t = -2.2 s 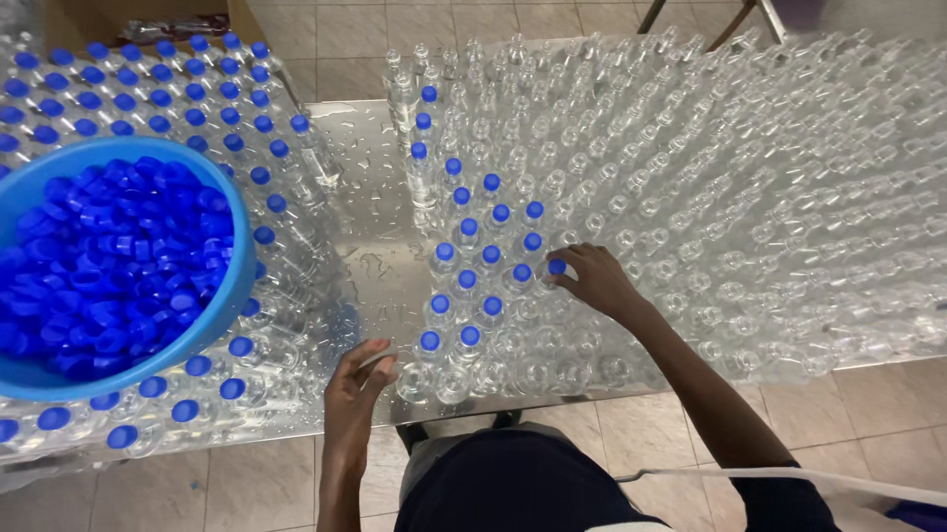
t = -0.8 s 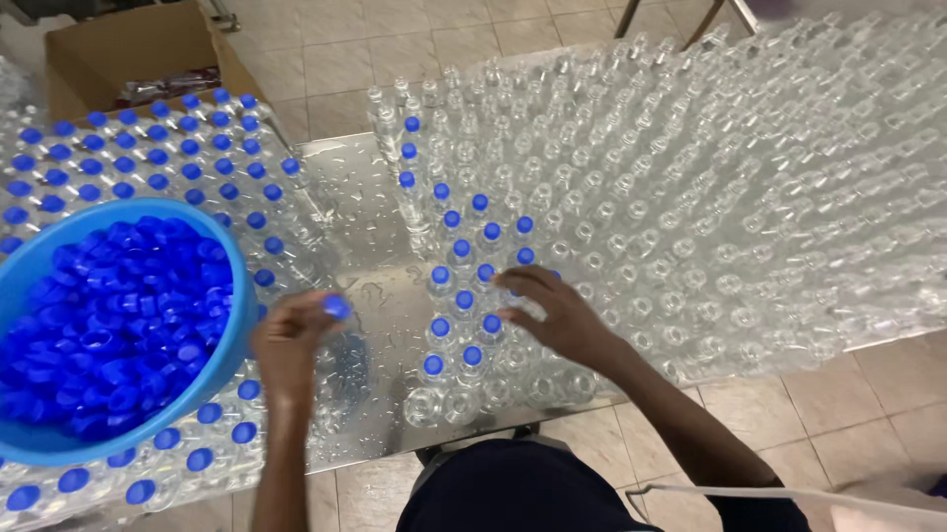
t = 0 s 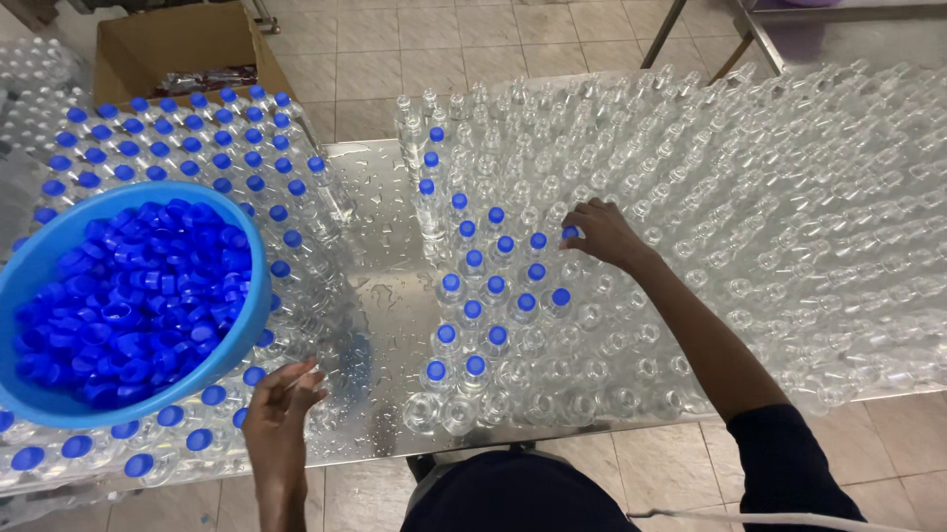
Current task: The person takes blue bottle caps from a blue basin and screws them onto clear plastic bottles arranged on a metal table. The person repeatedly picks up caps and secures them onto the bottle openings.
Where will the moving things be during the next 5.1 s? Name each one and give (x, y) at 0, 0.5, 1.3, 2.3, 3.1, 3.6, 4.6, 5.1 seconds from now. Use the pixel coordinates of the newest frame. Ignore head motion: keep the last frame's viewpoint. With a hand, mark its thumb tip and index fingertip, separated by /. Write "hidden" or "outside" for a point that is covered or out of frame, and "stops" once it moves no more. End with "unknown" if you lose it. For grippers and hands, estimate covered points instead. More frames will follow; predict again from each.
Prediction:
blue bottle cap: hidden hidden hidden hidden hidden hidden (460, 332) (568, 254)
left hand: (314, 381)/(303, 369) (210, 370)/(207, 362) (167, 276)/(174, 255) (293, 397)/(280, 377) (64, 351)/(55, 339) (100, 304)/(103, 310) (449, 341)/(452, 336) (344, 369)/(334, 349)
right hand: (561, 246)/(565, 230) (561, 234)/(560, 235) (573, 241)/(572, 214) (530, 215)/(527, 203) (520, 217)/(513, 213) (516, 214)/(515, 193) (464, 348)/(455, 323) (564, 265)/(563, 251)

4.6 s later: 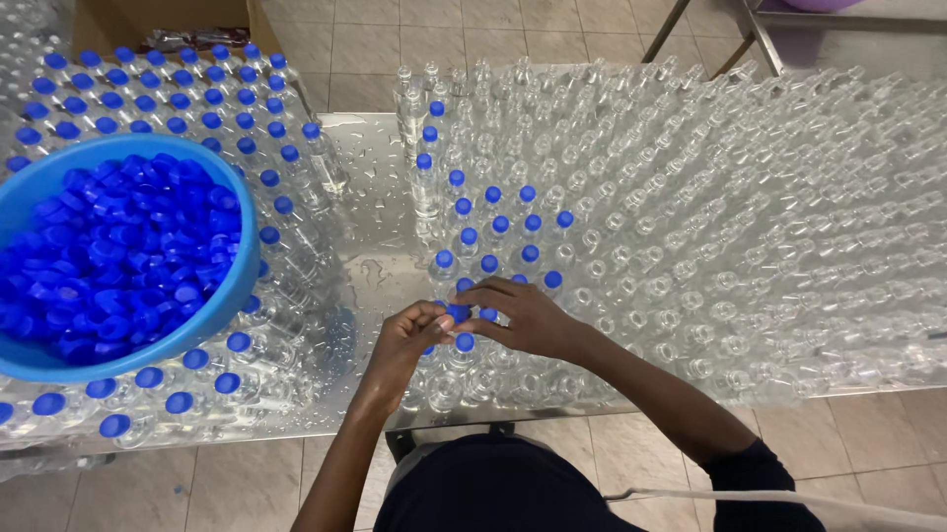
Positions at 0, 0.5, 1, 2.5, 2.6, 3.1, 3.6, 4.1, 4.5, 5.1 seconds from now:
blue bottle cap: (457, 312) (566, 242) (562, 250) stops
blue bottle cap: hidden hidden hidden (333, 281) (436, 315) (577, 290) (578, 292) (576, 295) stops
left hand: (448, 320)/(451, 315) (337, 344)/(327, 323) (305, 350)/(295, 338) (325, 287)/(317, 259) (431, 323)/(421, 286) (438, 346)/(424, 305) (332, 354)/(323, 329) (76, 269)/(59, 247) (106, 242)/(101, 216) (474, 357)/(463, 297)
right hand: (463, 327)/(455, 302) (563, 252)/(562, 238) (560, 251)/(553, 246) (530, 302)/(523, 266) (483, 334)/(472, 291) (568, 301)/(572, 283) (580, 291)/(572, 282) (578, 292)/(566, 288) (572, 291)/(564, 287) (484, 353)/(475, 309)

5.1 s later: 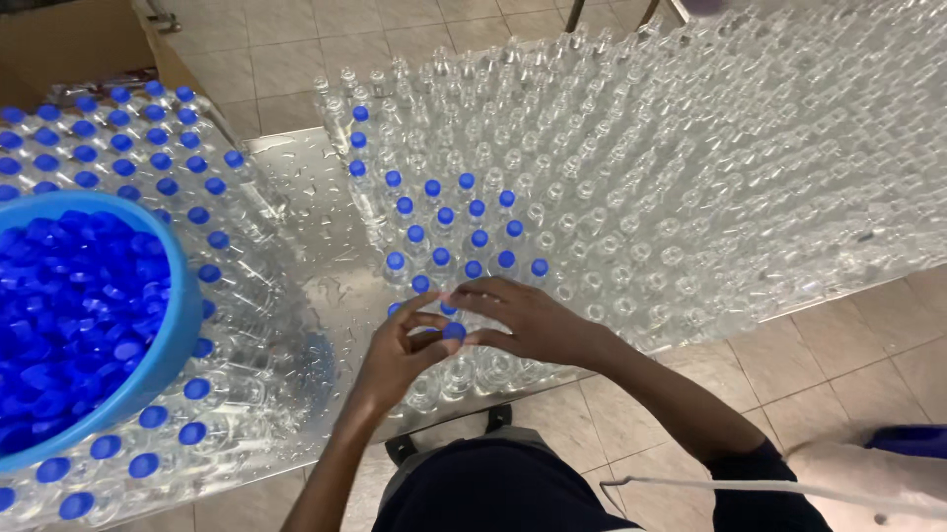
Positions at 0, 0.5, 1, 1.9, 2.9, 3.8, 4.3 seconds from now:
blue bottle cap: (453, 334) (549, 238) stops
left hand: (456, 349)/(434, 292) (465, 327)/(439, 287) (304, 386)/(287, 367) (36, 329)/(20, 311) (321, 346)/(312, 329) outside (55, 308)/(35, 299)
right hand: (464, 342)/(447, 302) (547, 252)/(544, 233) (543, 238)/(538, 233) (558, 239)/(552, 218) (522, 214)/(526, 197) (527, 212)/(525, 215) (513, 213)/(512, 189)

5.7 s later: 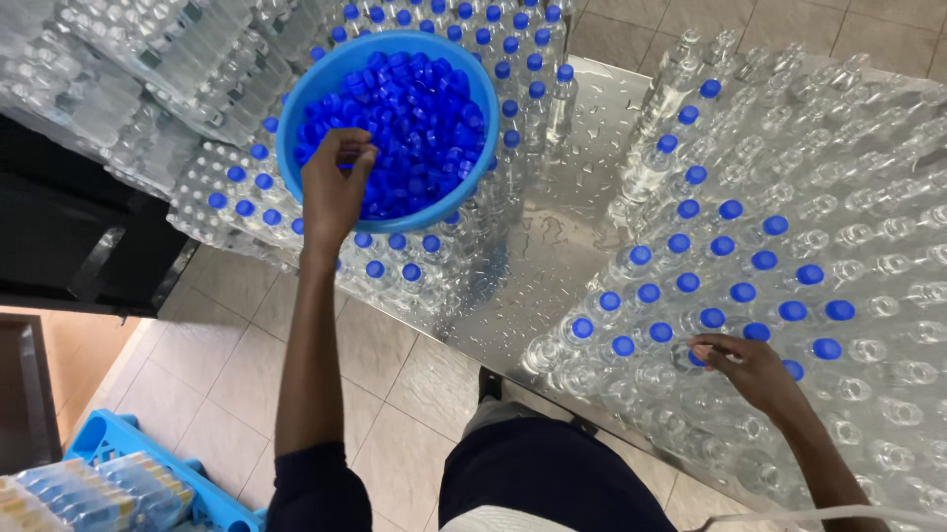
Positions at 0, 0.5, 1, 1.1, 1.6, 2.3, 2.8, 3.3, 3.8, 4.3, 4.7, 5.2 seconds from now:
blue bottle cap: hidden hidden hidden hidden (691, 409) (746, 372) (739, 372) (749, 380) (742, 363) stops
blue bottle cap: hidden hidden hidden hidden hidden hidden hidden hidden (687, 377) (668, 369) stops
left hand: (373, 161)/(372, 146) (361, 181)/(380, 171) (410, 141)/(407, 128) (416, 142)/(412, 129) (690, 405)/(692, 381) (579, 331)/(588, 320) (383, 179)/(381, 166) (387, 179)/(394, 155) (691, 392)/(695, 334) (533, 293)/(532, 268) (383, 187)/(381, 171) (384, 163)/(396, 160)
right hand: (699, 352)/(688, 347) (716, 352)/(712, 345) (760, 364)/(761, 346) (766, 363)/(768, 342) (702, 421)/(701, 388) (733, 380)/(744, 357) (737, 374)/(726, 368) (757, 378)/(755, 357) (684, 387)/(688, 360) (657, 380)/(669, 360) (658, 370)/(656, 370) (660, 367)/(666, 350)

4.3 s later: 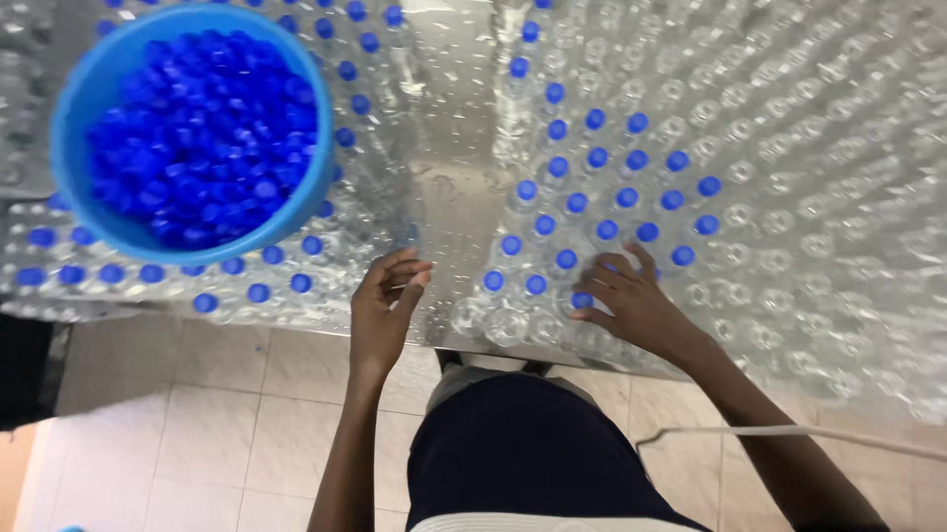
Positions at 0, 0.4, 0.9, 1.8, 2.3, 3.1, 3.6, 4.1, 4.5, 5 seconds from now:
blue bottle cap: hidden hidden hidden (576, 318) (548, 321) hidden hidden (547, 324) stops
blue bottle cap: hidden hidden hidden (491, 282) (434, 302) (513, 338) (510, 327) (506, 314) stops
left hand: (423, 278)/(415, 251) (205, 218)/(196, 200) (222, 179)/(235, 172) (493, 279)/(495, 263) (429, 304)/(433, 286) (497, 330)/(496, 298) (416, 316)/(417, 298) (212, 211)/(207, 185) (221, 199)/(223, 186) (447, 297)/(438, 254)
right hand: (574, 315)/(580, 292) (574, 303)/(574, 302) (572, 303)/(574, 284) (567, 328)/(568, 299) (540, 331)/(547, 313) (505, 349)/(491, 319) (496, 347)/(502, 321) (490, 328)/(489, 319) (487, 320)/(489, 303) (443, 317)/(429, 288)

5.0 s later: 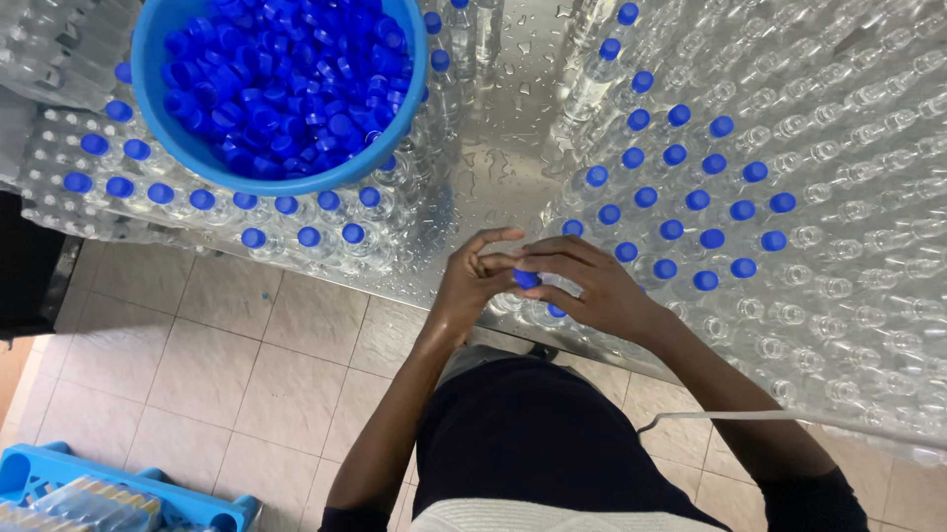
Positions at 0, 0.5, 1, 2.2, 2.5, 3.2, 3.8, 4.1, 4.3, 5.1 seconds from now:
blue bottle cap: hidden hidden hidden (699, 311) (686, 307) stops
blue bottle cap: hidden hidden hidden hidden hidden hidden hidden (369, 82) (498, 155) (819, 271)
left hand: (528, 275)/(520, 229) (333, 198)/(327, 170) (269, 124)/(277, 105) (622, 289)/(630, 263) (573, 270)/(573, 250) (346, 113)/(343, 81) (378, 140)/(388, 107) (375, 97)/(367, 79) (510, 175)/(500, 154) (581, 245)/(575, 210)
right hand: (526, 294)/(518, 262) (504, 314)/(512, 285) (510, 303)/(508, 293) (688, 321)/(695, 299) (678, 316)/(684, 298) (679, 308)/(671, 296) (716, 311)/(718, 296) (735, 306)/(731, 288) (700, 302)/(712, 274) (801, 280)/(817, 265)

